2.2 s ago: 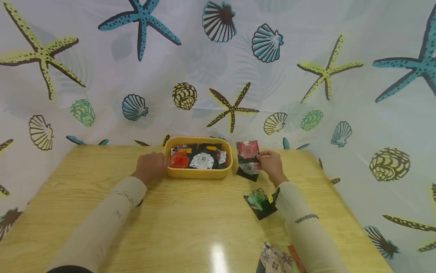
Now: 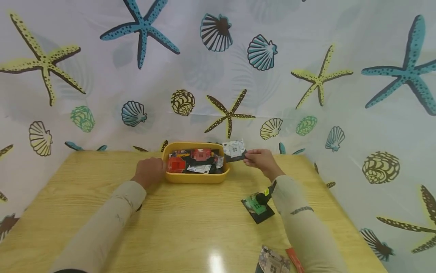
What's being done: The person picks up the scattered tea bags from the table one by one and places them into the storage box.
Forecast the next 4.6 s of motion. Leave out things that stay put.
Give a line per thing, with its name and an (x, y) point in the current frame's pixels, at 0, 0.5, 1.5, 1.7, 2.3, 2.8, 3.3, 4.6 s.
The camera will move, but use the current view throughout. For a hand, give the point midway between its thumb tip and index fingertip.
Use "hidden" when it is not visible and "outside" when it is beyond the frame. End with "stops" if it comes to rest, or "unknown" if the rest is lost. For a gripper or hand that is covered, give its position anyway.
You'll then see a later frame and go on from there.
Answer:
white and black tea bag: (234, 151) (179, 164) stops
green and black tea bag: (258, 207) (257, 207) (255, 207) (245, 184) (215, 159) (213, 162) stops
beige patterned tea bag: (272, 262) (272, 262) (272, 262) (272, 262) (272, 262) (272, 262) (271, 266) (206, 162)
right hand: (245, 155) (216, 162) (258, 203) (251, 184) (223, 161) (230, 178) (265, 252) (217, 162)

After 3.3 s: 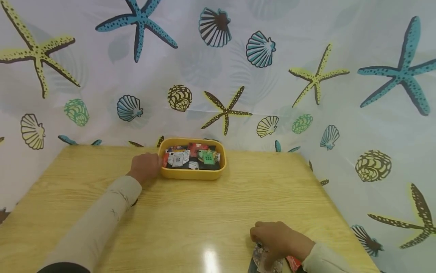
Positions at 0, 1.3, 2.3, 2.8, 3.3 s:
beige patterned tea bag: (264, 260) (202, 158) (192, 155) stops
red and black tea bag: (294, 263) (294, 263) (294, 263) (291, 250) (256, 181)
right hand: (259, 247) (213, 158) (287, 208) (287, 238) (260, 183)

